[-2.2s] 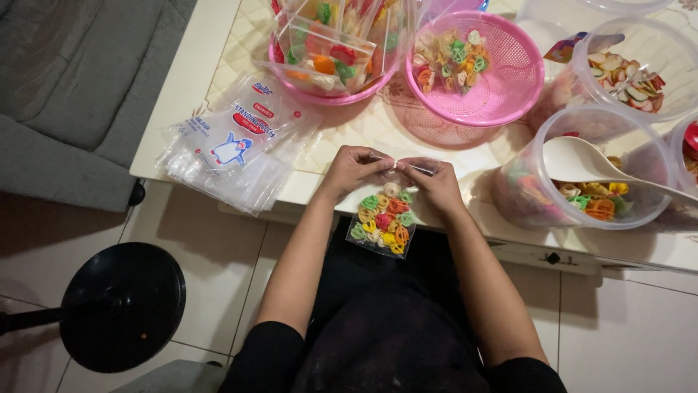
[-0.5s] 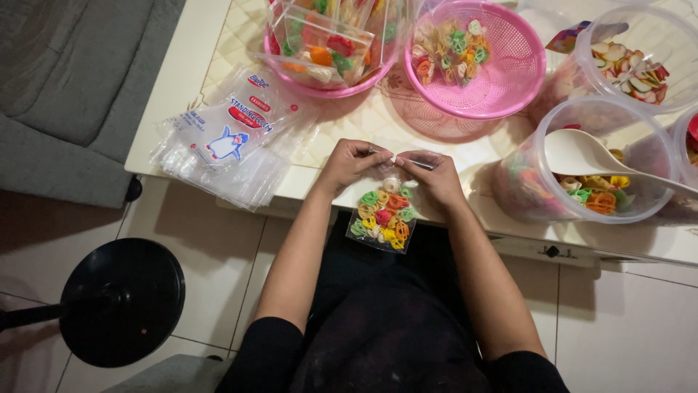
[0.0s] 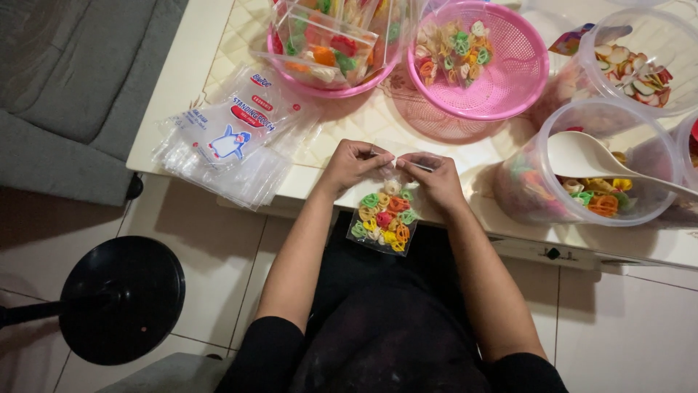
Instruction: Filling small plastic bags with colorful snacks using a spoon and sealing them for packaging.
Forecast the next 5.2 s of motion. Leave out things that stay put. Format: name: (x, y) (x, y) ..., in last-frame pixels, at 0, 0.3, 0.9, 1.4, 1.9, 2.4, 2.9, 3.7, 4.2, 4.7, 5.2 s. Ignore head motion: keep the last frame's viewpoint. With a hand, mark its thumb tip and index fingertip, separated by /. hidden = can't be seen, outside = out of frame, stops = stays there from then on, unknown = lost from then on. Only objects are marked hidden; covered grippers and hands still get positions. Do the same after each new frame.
clear pouch full of colorful snacks: (383, 210) (384, 208) (384, 208) (386, 203) (389, 202) (384, 183) (473, 36) (457, 52) stops
penguin-printed pack of plastic pouches: (231, 139) (231, 139) (231, 139) (231, 139) (231, 139) (231, 139) (231, 139) (231, 139) (231, 139) (231, 139) (217, 127)
left hand: (388, 159)/(388, 158) (390, 159)/(390, 157) (389, 160)/(387, 155) (384, 154)/(384, 153) (381, 142)/(385, 154) (357, 117)/(371, 123) (343, 112)/(377, 120) (347, 112)/(379, 122) (347, 114)/(378, 123) (366, 145)/(368, 143) (266, 131)/(250, 107)
right hand: (398, 166)/(403, 163) (399, 164)/(405, 161) (401, 163)/(402, 161) (408, 152)/(406, 154) (411, 150)/(406, 155) (394, 186)/(401, 160) (502, 40)/(514, 12) (457, 73)/(500, 24) (407, 118)/(407, 100) (367, 151)/(367, 145) (363, 151)/(362, 145)

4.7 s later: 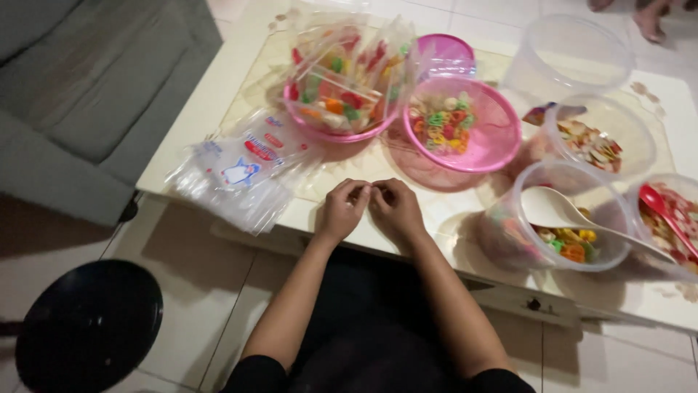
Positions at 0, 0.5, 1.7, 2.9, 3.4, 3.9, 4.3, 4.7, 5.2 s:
small clear plastic pouch: hidden hidden (299, 170) (320, 175) (386, 191) (403, 208) (399, 216) (394, 214) (394, 210)
left hand: (370, 189)/(372, 188) (285, 168)/(276, 146) (287, 162)/(254, 124) (233, 183)/(197, 191) (235, 185)/(191, 191) (385, 227)/(360, 158) (402, 245)/(394, 170) (401, 237)/(394, 172) (401, 234)/(394, 172)
right hand: (370, 195)/(370, 190) (367, 194)/(366, 189) (307, 187)/(302, 181) (321, 187)/(312, 179) (388, 188)/(383, 183) (410, 185)/(407, 185) (394, 191)/(403, 195) (392, 190)/(411, 197) (390, 188)/(401, 189)

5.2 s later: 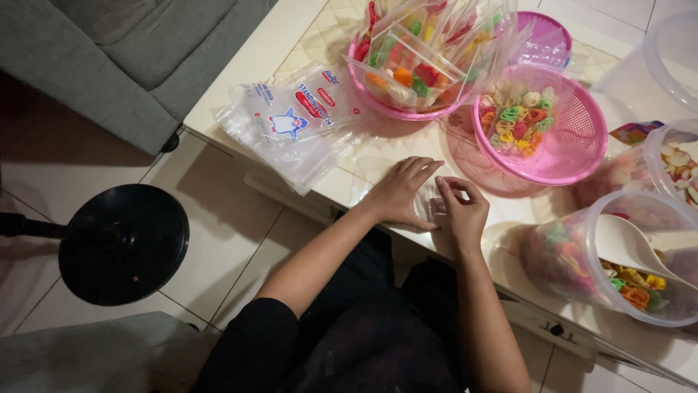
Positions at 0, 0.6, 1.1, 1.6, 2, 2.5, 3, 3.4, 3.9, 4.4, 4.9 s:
small clear plastic pouch: (432, 204) (428, 208) (427, 203) (423, 203) (448, 202) (466, 205) stops
large white plastic spoon: (637, 251) (637, 251) (637, 251) (637, 251) (658, 261) (686, 260) (673, 256) (643, 266) (649, 272) (658, 271) (672, 233)
left hand: (433, 230)/(442, 163) (424, 228)/(436, 165) (417, 228)/(435, 172) (418, 220)/(432, 185) (461, 229)/(463, 173) (474, 229)/(480, 177) stops
right hand: (433, 180)/(444, 182) (440, 194)/(435, 198) (419, 209)/(422, 214) (425, 209)/(430, 192) (628, 256)/(643, 244) outside outside (683, 289)/(695, 297) (688, 297)/outside outside outside

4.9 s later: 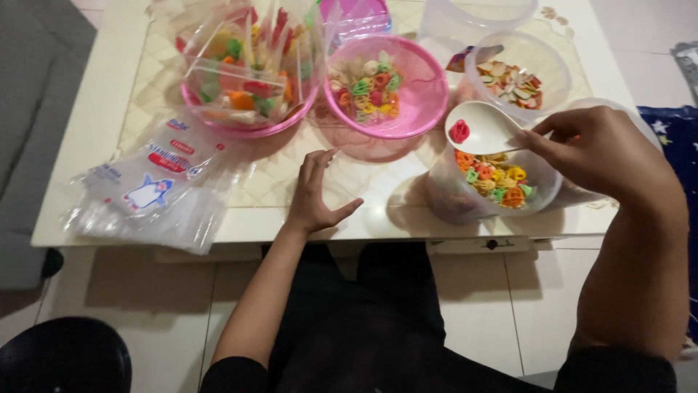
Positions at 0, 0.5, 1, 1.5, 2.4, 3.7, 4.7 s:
small clear plastic pouch: (342, 183) (338, 187) (344, 186) (345, 184) (352, 186) (334, 187) (321, 182)
large white plastic spoon: (496, 131) (404, 142) (498, 149) (501, 153) (493, 163) (384, 145) (446, 174)
clear tub of colorful ring snacks: (494, 172) (494, 172) (494, 172) (494, 172) (493, 171) (444, 190) (444, 190)
left hand: (360, 200)/(338, 151) (361, 206)/(336, 151) (362, 202)/(340, 151) (362, 202)/(340, 152) (370, 203)/(353, 152) (357, 207)/(327, 150) (343, 196)/(316, 148)
right hand: (522, 144)/(547, 142) (428, 165)/(429, 152) (514, 160)/(527, 162) (521, 167)/(539, 174) (510, 175)/(521, 180) (405, 161)/(412, 151) (464, 184)/(480, 184)

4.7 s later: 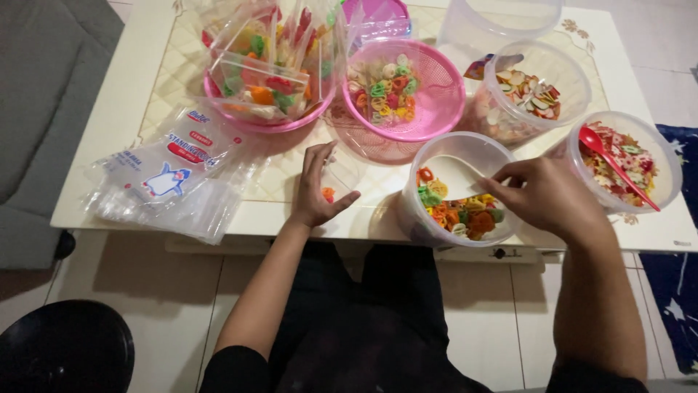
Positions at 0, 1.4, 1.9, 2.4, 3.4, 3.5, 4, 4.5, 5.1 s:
large white plastic spoon: (464, 178) (465, 171) (447, 153) (463, 129) (473, 120) (471, 142) (445, 156) (441, 172) (461, 159)
clear tub of colorful ring snacks: (458, 193) (458, 193) (448, 171) stops
left hand: (359, 193)/(336, 144) (358, 191)/(335, 143) (357, 188)/(331, 138) (356, 183)/(331, 134) (353, 179)/(325, 131) (356, 180)/(327, 132) (359, 183)/(328, 130) (358, 183)/(328, 132) (357, 185)/(331, 135)
right hand: (482, 188)/(499, 189) (492, 185)/(499, 186) (467, 162)/(475, 163) (490, 146)/(497, 150) (503, 137)/(514, 125) (500, 149)/(507, 144) (466, 166)/(471, 157) (469, 180)/(475, 179) (489, 168)/(499, 172)

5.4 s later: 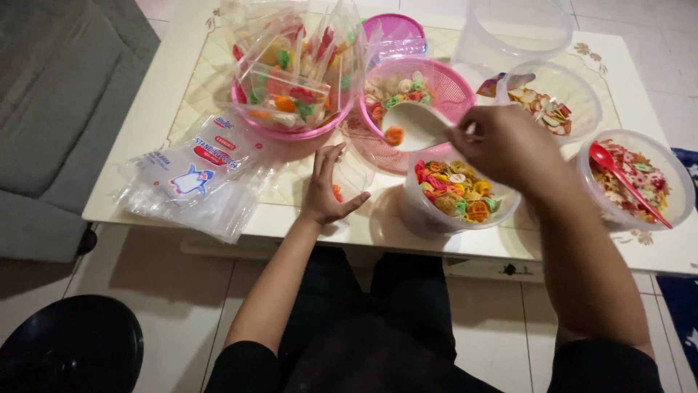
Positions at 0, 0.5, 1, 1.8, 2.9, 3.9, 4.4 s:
large white plastic spoon: (429, 128) (471, 115) (467, 172) (435, 125) (454, 175) (477, 141) (392, 133)
right hand: (452, 138)/(459, 138) (511, 131)/(514, 121) (489, 178)/(498, 175) (467, 133)/(475, 131) (473, 181)/(485, 180) (510, 153)/(518, 159) (418, 143)/(422, 136)

